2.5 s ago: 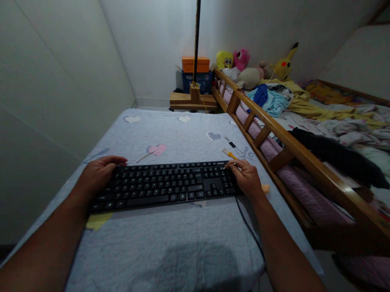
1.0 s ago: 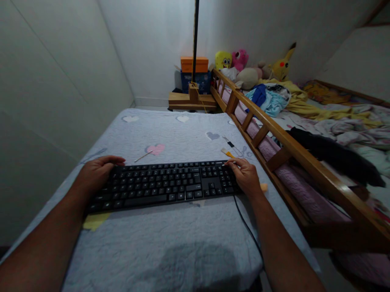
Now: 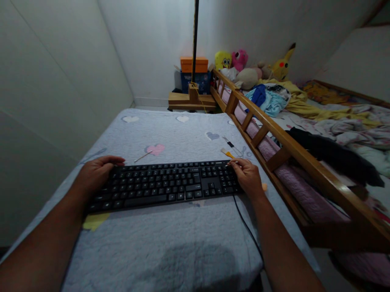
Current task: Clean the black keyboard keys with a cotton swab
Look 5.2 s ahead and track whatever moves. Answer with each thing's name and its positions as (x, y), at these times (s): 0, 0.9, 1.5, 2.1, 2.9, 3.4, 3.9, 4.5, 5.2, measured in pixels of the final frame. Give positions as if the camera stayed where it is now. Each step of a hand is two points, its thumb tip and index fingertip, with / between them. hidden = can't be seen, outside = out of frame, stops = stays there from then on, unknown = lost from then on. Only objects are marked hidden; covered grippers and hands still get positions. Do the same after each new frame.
wooden cotton swab: (232, 161) (232, 164) (229, 165) (231, 164) (226, 163) (225, 159) (227, 163) (227, 161) (223, 160)
right hand: (233, 163)/(228, 165) (232, 164)/(229, 168) (230, 165)/(226, 169) (231, 165)/(228, 168) (227, 163)/(224, 167) (225, 158)/(223, 164) (226, 161)/(225, 168) (226, 159)/(223, 165) (223, 160)/(219, 164)

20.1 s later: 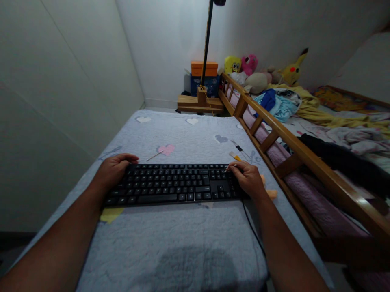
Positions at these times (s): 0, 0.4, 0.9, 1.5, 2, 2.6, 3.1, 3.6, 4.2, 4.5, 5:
wooden cotton swab: (231, 167) (232, 168) (231, 173) (231, 174) (226, 174) (225, 170) (229, 170) (225, 168) (225, 167) (224, 165) (221, 165)
right hand: (231, 166)/(228, 171) (231, 168)/(228, 172) (231, 172)/(229, 178) (231, 172)/(228, 178) (227, 174)/(223, 177) (227, 171)/(223, 173) (230, 169)/(226, 172) (227, 169)/(222, 171) (225, 166)/(221, 168) (224, 166)/(219, 168) (221, 166)/(216, 168)

